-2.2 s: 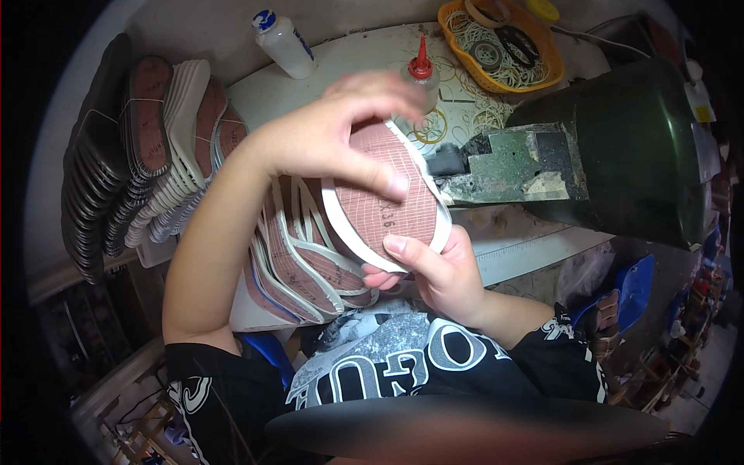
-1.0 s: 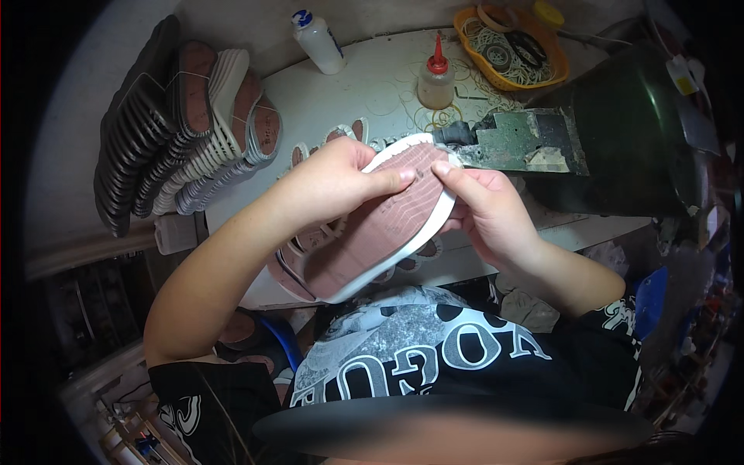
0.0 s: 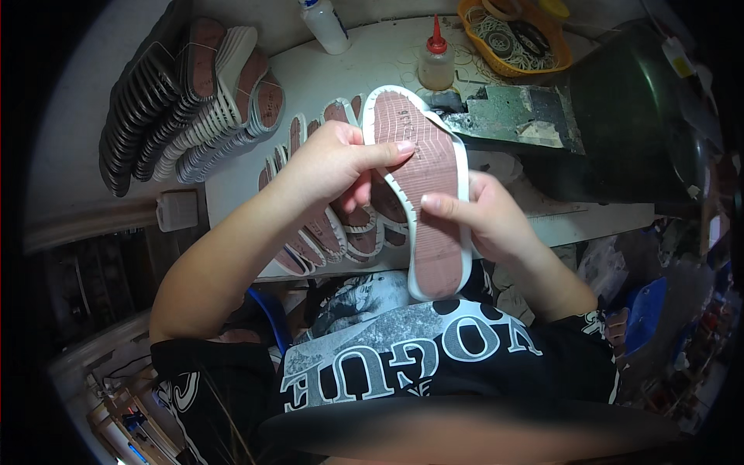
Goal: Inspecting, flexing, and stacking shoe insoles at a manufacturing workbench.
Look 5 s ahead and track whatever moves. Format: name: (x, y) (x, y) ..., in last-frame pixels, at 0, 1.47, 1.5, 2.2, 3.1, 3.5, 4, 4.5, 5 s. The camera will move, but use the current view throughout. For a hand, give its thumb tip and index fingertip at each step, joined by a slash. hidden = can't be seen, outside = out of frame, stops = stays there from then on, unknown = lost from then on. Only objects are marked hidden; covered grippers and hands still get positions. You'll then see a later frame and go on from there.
pink insole with white edging: (428, 192) (391, 95) (391, 93) (345, 153) (425, 158) (358, 144) (270, 216) stops
pink insole with white edging: (271, 193) (271, 193) (271, 193) (271, 193) (271, 193) (271, 193) (280, 226) (263, 221) (254, 225)
left hand: (409, 147)/(384, 176) (399, 122)/(388, 88) (400, 121)/(387, 89) (407, 142)/(379, 141) (416, 123)/(362, 161) (340, 64)/(345, 102) (279, 228)/(277, 223) (275, 223)/(240, 216) (264, 224)/(238, 217)
right hand: (429, 199)/(413, 191) (413, 157)/(386, 164) (413, 156)/(386, 163) (443, 137)/(410, 156) (471, 221)/(454, 218) (404, 165)/(384, 172) (370, 266)/(372, 247) (420, 264)/(419, 244) (366, 248)/(382, 186)

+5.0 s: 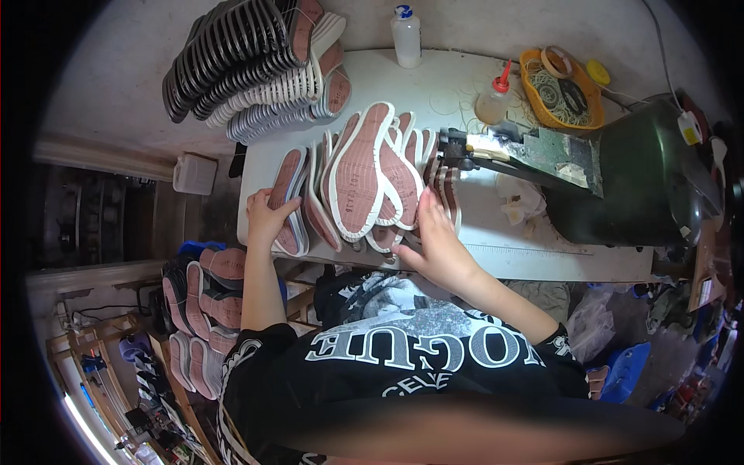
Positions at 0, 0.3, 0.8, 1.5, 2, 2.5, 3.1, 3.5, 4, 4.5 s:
pink insole with white edging: (287, 200) (254, 181) (428, 187) (453, 129) (479, 156) (468, 144) (457, 130) (446, 133) (428, 158) (475, 189)
left hand: (296, 202)/(269, 190) (275, 199)/(232, 179) (428, 184)/(430, 156) (468, 108)/(465, 95) (483, 119)/(467, 107) (479, 104)/(461, 103) (461, 138)/(458, 116) (453, 137)/(437, 119) (455, 145)/(426, 145) (475, 149)/(452, 181)
right hand: (400, 244)/(427, 191) (433, 288)/(428, 240) (458, 227)/(437, 216) (462, 212)/(442, 207) (488, 206)/(469, 199) (466, 201)/(444, 200) (476, 169)/(449, 164) (487, 160)/(454, 162) (486, 154)/(465, 163) (484, 197)/(471, 187)

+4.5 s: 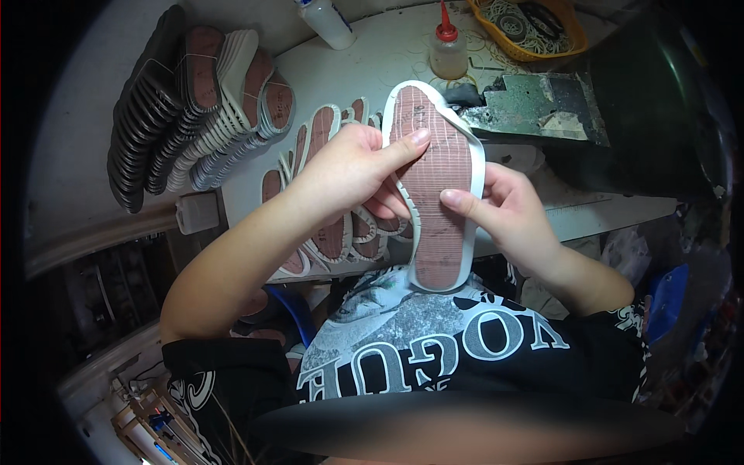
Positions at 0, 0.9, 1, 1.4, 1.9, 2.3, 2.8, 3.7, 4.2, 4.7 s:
pink insole with white edging: (436, 186) (429, 153) (431, 143) (425, 107) (402, 132) (380, 178) (456, 174) (396, 162) (417, 175) (404, 173)
left hand: (426, 131)/(415, 174) (402, 85)/(384, 121) (407, 71)/(385, 115) (440, 100)/(439, 66) (434, 145)/(405, 130) (439, 132)/(406, 148) (454, 110)/(400, 159) (396, 157)/(413, 135) (423, 211)/(419, 186) (400, 180)/(397, 183)
right hand: (452, 191)/(438, 177) (435, 236)/(419, 238) (439, 213)/(419, 218) (446, 163)/(421, 175) (469, 144)/(432, 161) (461, 127)/(436, 145) (479, 205)/(459, 208) (431, 186)/(432, 174) (459, 208)/(479, 202) (437, 185)/(440, 190)

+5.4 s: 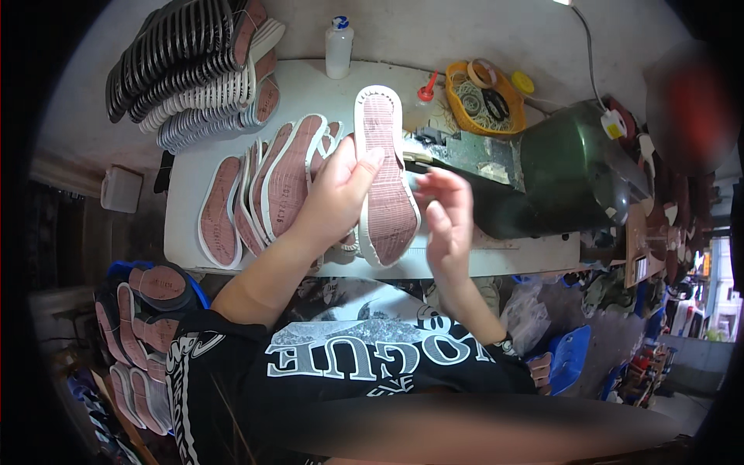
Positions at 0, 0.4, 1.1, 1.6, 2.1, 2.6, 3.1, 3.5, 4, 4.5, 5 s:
pink insole with white edging: (384, 177) (405, 178) (268, 202) (294, 170) stops
pink insole with white edging: (220, 212) (220, 212) (227, 216) (200, 190) (376, 221) (377, 187) (400, 163) (402, 156) (391, 150) (383, 140) (371, 139)
left hand: (379, 154)/(381, 156) (403, 135)/(382, 151) (216, 205)/(201, 210) (193, 204)/(188, 196) (392, 199)/(394, 182) (393, 172)/(382, 151) (404, 125)/(387, 116) (403, 117)/(384, 118) (399, 129)/(402, 98) (388, 140)/(378, 126) (382, 136)/(367, 130)
right hand: (427, 196)/(416, 183) (427, 208)/(408, 199) (301, 206)/(299, 190) (319, 227)/(305, 189) (418, 237)/(369, 221) (397, 226)/(378, 222) (414, 195)/(397, 187) (402, 216)/(383, 214) (402, 190)/(378, 194) (411, 169)/(389, 165) (416, 160)/(390, 161)

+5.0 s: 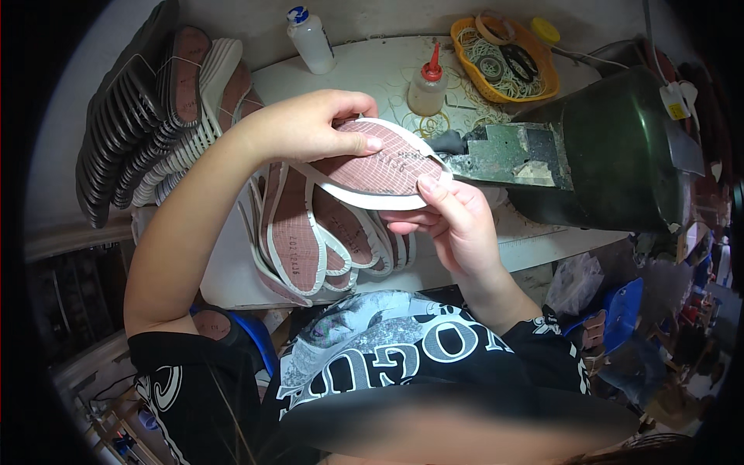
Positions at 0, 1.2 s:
pink insole with white edging: (366, 163) (410, 229)
left hand: (380, 152)/(364, 140) (398, 176)/(386, 202)
right hand: (428, 180)/(398, 182) (428, 217)/(414, 207)

